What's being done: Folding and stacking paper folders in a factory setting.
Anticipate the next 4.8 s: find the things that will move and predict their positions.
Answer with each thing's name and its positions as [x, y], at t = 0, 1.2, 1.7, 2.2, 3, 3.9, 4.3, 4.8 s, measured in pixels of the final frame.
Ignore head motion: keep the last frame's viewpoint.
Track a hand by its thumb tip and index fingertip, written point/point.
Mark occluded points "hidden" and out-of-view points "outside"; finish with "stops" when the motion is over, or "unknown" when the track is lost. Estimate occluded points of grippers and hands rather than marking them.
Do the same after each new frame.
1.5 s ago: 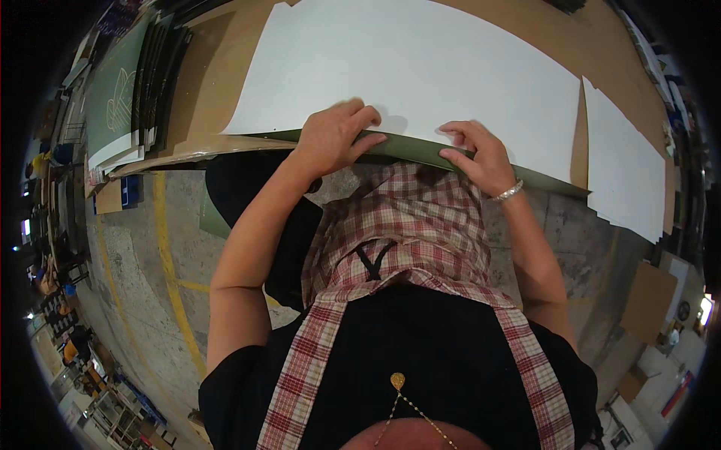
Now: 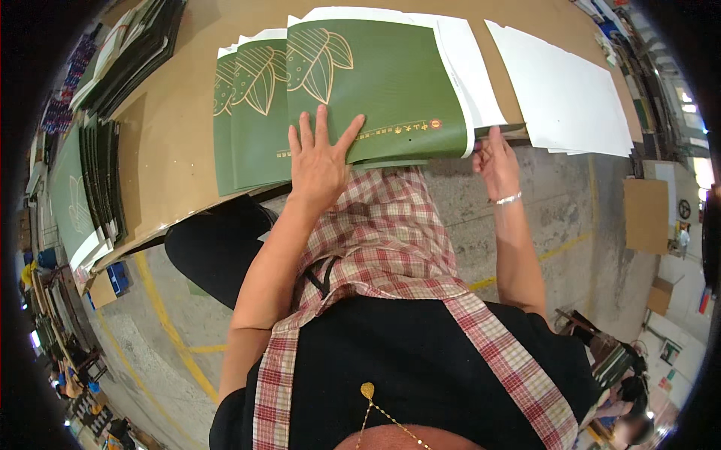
bunch of green paper folders with gold leaf print: [377, 90] [323, 99] [306, 105] [307, 113] [304, 113] [298, 117] [300, 115] [303, 116]
left hand: [340, 157]/[361, 115] [348, 160]/[355, 130] [343, 152]/[370, 110] [339, 146]/[375, 117] [349, 152]/[373, 123] [388, 156]/[364, 115] unknown
right hand: [496, 127]/[485, 136] [435, 154]/[436, 156] [421, 163]/[417, 121] [406, 160]/[410, 127] [400, 165]/[396, 129] [386, 109]/[392, 68] [386, 110]/[388, 71] [390, 84]/[391, 47]

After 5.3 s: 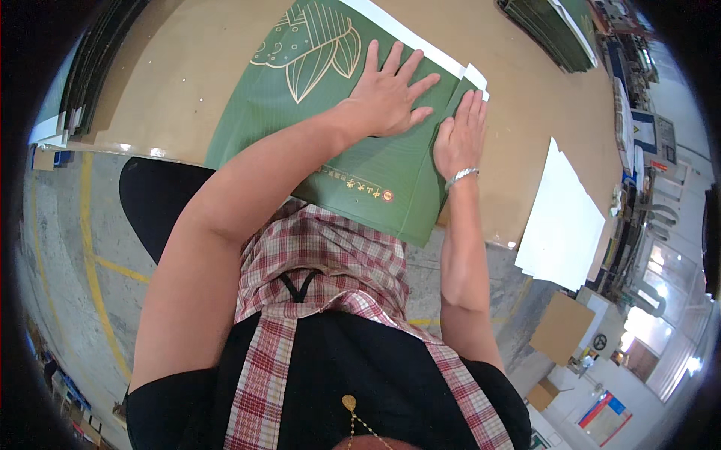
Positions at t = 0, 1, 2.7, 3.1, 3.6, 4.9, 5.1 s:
bunch of green paper folders with gold leaf print: [349, 118] [338, 128] [292, 49] [317, 55] hidden hidden hidden
left hand: [428, 109]/[434, 73] [412, 92]/[429, 71] [236, 32]/[202, 27] [255, 35]/[216, 30] unknown
right hand: [448, 122]/[471, 95] [425, 89]/[454, 74] [395, 108]/[395, 102] [396, 107]/[392, 97] unknown

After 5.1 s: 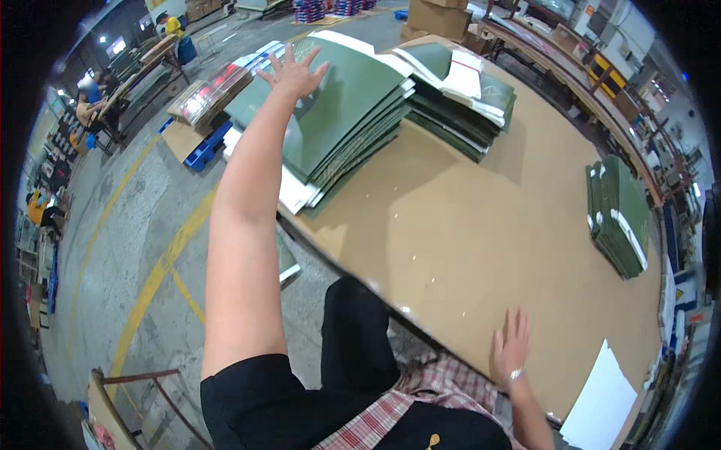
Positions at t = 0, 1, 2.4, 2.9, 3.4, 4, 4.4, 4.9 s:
bunch of green paper folders with gold leaf print: [321, 101] [399, 161] stops
green paper folder sheet with white inside: [599, 403] [604, 408] [539, 342] [521, 329] [547, 343] [538, 346] [530, 343] [527, 338]
right hand: [500, 329]/[511, 309] [550, 419]/[558, 416] [492, 362]/[491, 352] [458, 354]/[459, 337] [510, 393]/[506, 393] [511, 371]/[504, 371] [514, 371]/[512, 375] [511, 366]/[520, 361]

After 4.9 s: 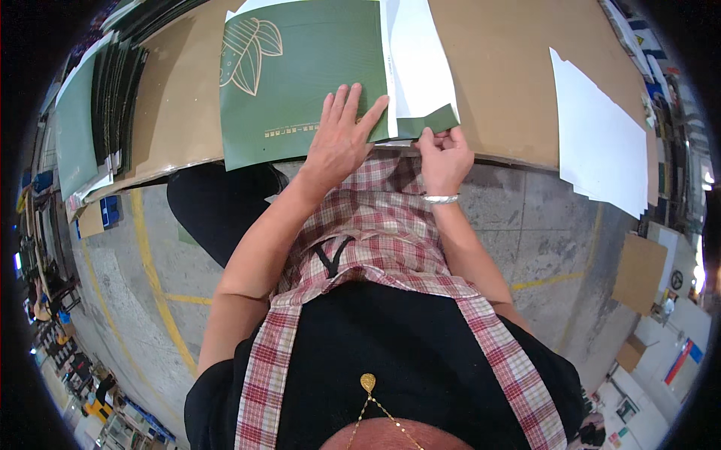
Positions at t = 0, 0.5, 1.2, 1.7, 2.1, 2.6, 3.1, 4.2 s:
green paper folder sheet with white inside: [327, 79] [309, 81] [307, 81] [306, 85] [302, 84] [308, 87] stops
left hand: [365, 137]/[386, 96] [361, 126]/[389, 94] [364, 129]/[385, 95] [369, 131]/[379, 94] [394, 130]/[369, 89] [394, 129]/[371, 90] [397, 133]/[373, 92] [362, 61]/[343, 31]
right hand: [425, 131]/[433, 117] [409, 140]/[404, 108] [407, 138]/[402, 110] [405, 139]/[398, 110] [404, 132]/[397, 98] unknown

